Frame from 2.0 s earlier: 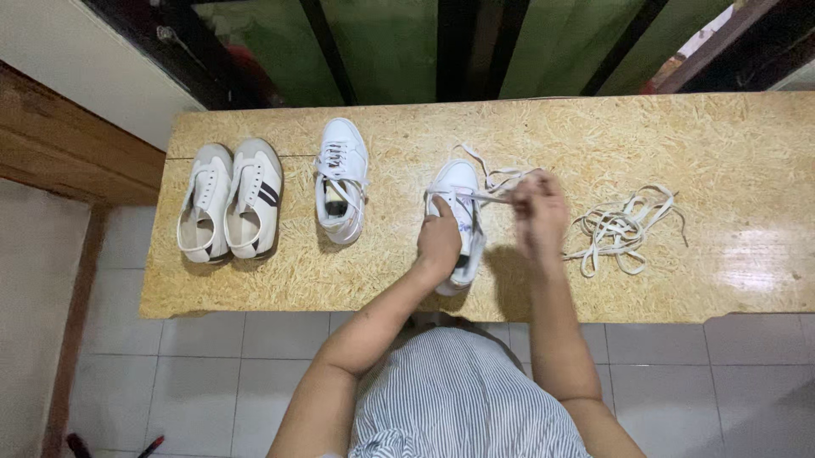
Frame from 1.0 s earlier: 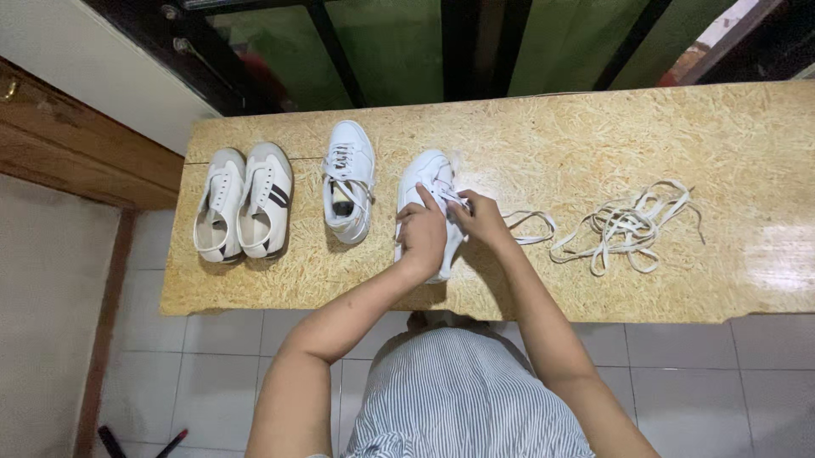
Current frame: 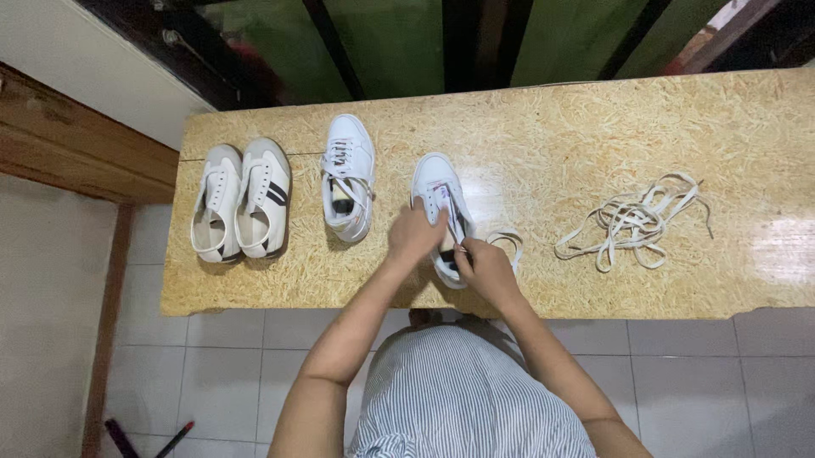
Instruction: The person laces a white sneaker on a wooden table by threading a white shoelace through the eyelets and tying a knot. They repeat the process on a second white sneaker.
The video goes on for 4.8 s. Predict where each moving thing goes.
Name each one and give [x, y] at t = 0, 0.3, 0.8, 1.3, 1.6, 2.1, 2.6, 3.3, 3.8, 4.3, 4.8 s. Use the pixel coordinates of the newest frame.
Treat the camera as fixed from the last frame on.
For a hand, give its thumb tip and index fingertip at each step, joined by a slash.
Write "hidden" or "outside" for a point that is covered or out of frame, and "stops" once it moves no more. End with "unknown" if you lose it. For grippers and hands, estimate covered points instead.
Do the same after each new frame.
white sneaker: [443, 219] [444, 221] [441, 222] [443, 220] [444, 221] [445, 224] [438, 242] [438, 242] [438, 242] [447, 225] [451, 221]
white shoelace: [458, 232] [458, 227] [457, 228] [458, 228] [459, 231] [457, 234] [475, 252] [482, 244] [461, 234] [398, 176] [415, 194]
left hand: [440, 214]/[416, 196] [433, 184]/[432, 182] [426, 184]/[420, 180] [424, 187]/[427, 185] [430, 203]/[417, 188] [439, 210]/[425, 185] [455, 255]/[447, 246] [437, 355]/[435, 344] [476, 231]/[474, 154] [58, 123]/[69, 125] [357, 188]/[357, 185]
right hand: [457, 249]/[461, 251] [457, 247]/[464, 251] [459, 244]/[465, 249] [460, 244]/[467, 248] [454, 251]/[465, 255] [454, 254]/[464, 260] [522, 214]/[513, 213] outside [486, 168]/[460, 166] [461, 216]/[459, 208] [447, 206]/[449, 197]

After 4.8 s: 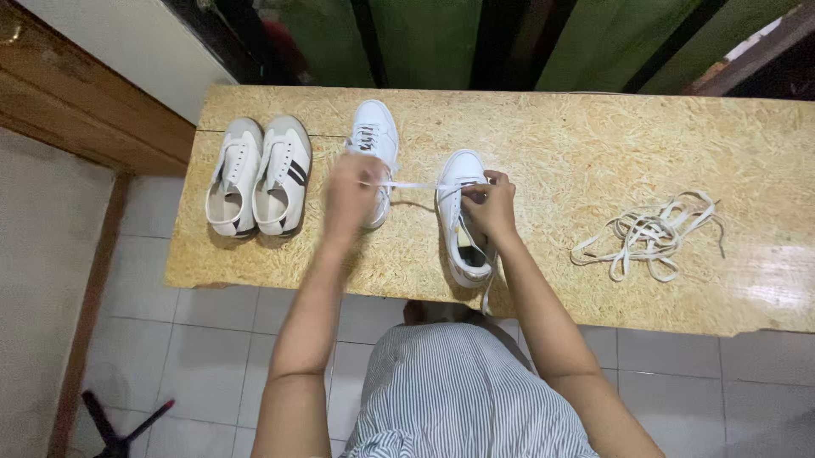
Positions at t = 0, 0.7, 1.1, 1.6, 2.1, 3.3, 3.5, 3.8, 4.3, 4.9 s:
white shoelace: [433, 186] [392, 187] [393, 183] [455, 188] [497, 211] [481, 213] [472, 214] [460, 220] [467, 224] [512, 196]
left hand: [377, 174]/[377, 171] [449, 191]/[450, 191] [449, 189]/[449, 180] [448, 215]/[445, 195] [447, 214]/[446, 190] [456, 212]/[458, 186] [448, 213]/[461, 199] [439, 226]/[445, 218] [412, 252]/[419, 248] [551, 292]/[557, 248]
right hand: [462, 201]/[464, 192] [458, 201]/[464, 190] [463, 196]/[466, 195] [533, 197]/[531, 203] [738, 249]/[731, 241] [459, 231]/[466, 228] [458, 229]/[465, 231] [461, 248]/[461, 242] [498, 223]/[489, 229] [597, 217]/[574, 222]

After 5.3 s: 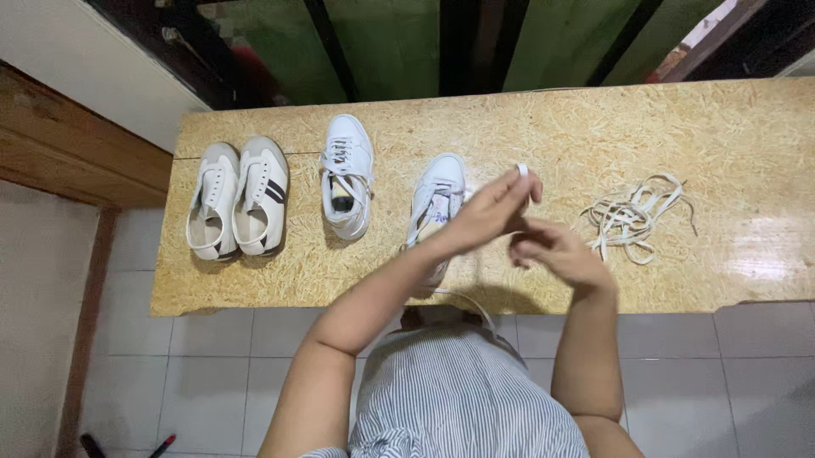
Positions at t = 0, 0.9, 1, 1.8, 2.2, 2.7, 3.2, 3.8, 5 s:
white shoelace: [469, 204] [461, 186] [458, 187] [458, 188] [459, 188] [460, 188] [455, 193] [445, 196] [452, 205]
left hand: [525, 181]/[535, 204] [436, 209]/[439, 198] [440, 210]/[440, 195] [445, 205]/[443, 196] [446, 205]/[442, 196] [447, 205]/[443, 197] [440, 202]/[438, 199] [430, 222]/[411, 192] [433, 223]/[430, 191]
right hand: [514, 243]/[493, 229] [471, 189]/[473, 184] [468, 187]/[470, 183] [468, 185]/[469, 180] [469, 186]/[469, 182] [471, 188]/[471, 184] [465, 197]/[487, 187] [442, 211]/[442, 197] [447, 212]/[457, 203]

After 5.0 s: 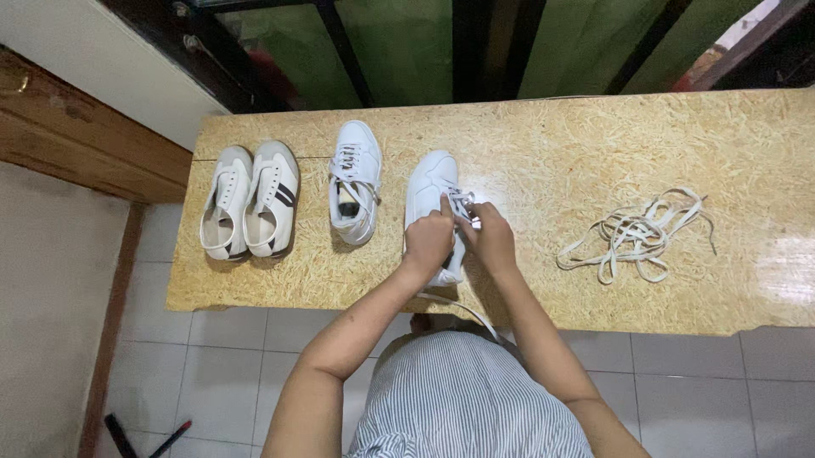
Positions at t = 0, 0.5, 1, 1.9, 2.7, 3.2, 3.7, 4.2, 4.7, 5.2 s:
white sneaker: [434, 214] [435, 214] [449, 222] [451, 223] [452, 224] [457, 221] [454, 212] stops
white shoelace: [462, 210] [458, 235] [463, 235] [463, 232] [464, 230] [467, 220] [461, 219] [462, 225] [453, 240] [481, 227]
left hand: [444, 227]/[441, 195] [431, 224]/[430, 194] [442, 222]/[432, 199] [466, 200]/[465, 193] [464, 194]/[467, 189] [444, 234]/[440, 188] [434, 212]/[429, 193] [433, 234]/[425, 235] [437, 244]/[440, 255] [470, 250]/[469, 249]
right hand: [457, 217]/[468, 208] [472, 277]/[474, 273] [467, 274]/[473, 267] [454, 277]/[460, 265] [452, 276]/[456, 262] [456, 277]/[459, 267] [451, 283]/[455, 276] [461, 266]/[468, 260] [444, 294]/[460, 278] [510, 268]/[488, 275]

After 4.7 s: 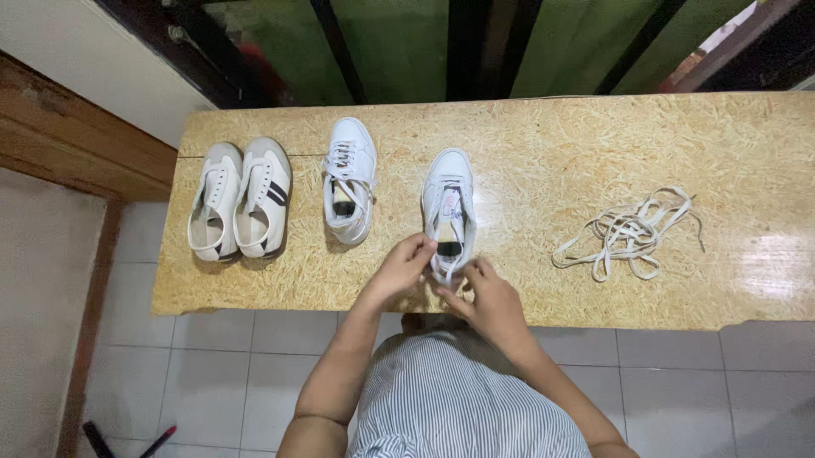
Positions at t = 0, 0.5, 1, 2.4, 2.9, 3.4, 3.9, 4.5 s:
white sneaker: [448, 215] [448, 215] [448, 215] [448, 217] [449, 216] [444, 216] [442, 218] [428, 205]
white shoelace: [452, 242] [482, 229] [510, 218] [466, 200] [466, 200] [458, 205] [448, 205] [491, 208]
left hand: [436, 245]/[438, 256] [470, 253]/[469, 251] [530, 244]/[542, 258] [455, 206]/[455, 197] [456, 204]/[454, 199] [455, 211]/[449, 200] [438, 225]/[418, 194] [420, 209]/[422, 180]
right hand: [443, 295]/[458, 280] [511, 271]/[489, 277] [553, 238]/[540, 208] [474, 190]/[478, 190] [466, 196]/[471, 194] [457, 210]/[459, 196] [449, 210]/[444, 201] [688, 242]/[660, 246]

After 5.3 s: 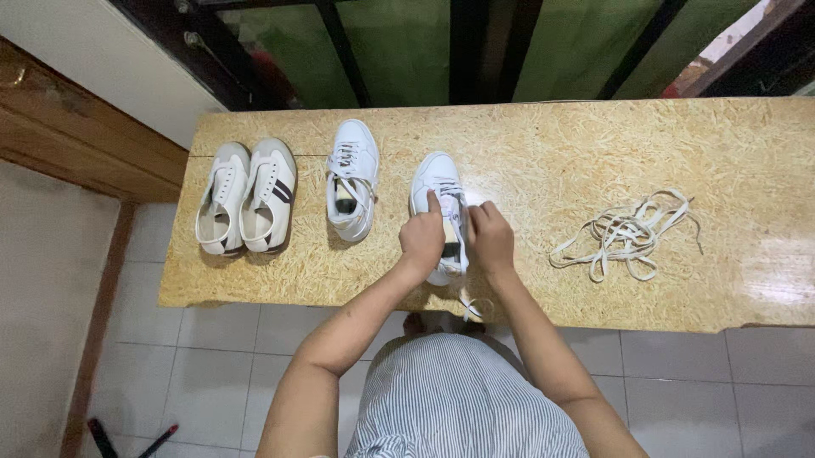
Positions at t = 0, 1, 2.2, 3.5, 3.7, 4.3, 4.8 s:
white shoelace: [458, 216] [445, 224] [452, 234] [450, 215] [445, 214] [412, 218] [401, 191]
left hand: [430, 226]/[424, 191] [448, 204]/[444, 198] [466, 190]/[461, 189] [440, 236]/[435, 237] [420, 227]/[426, 236] [332, 254]/[343, 270] [338, 185]/[358, 178]
right hand: [462, 213]/[468, 213] [447, 232]/[448, 222] [453, 233]/[455, 228] [455, 237]/[459, 228] [458, 238]/[462, 231] [455, 240]/[459, 231] [382, 264]/[374, 234]

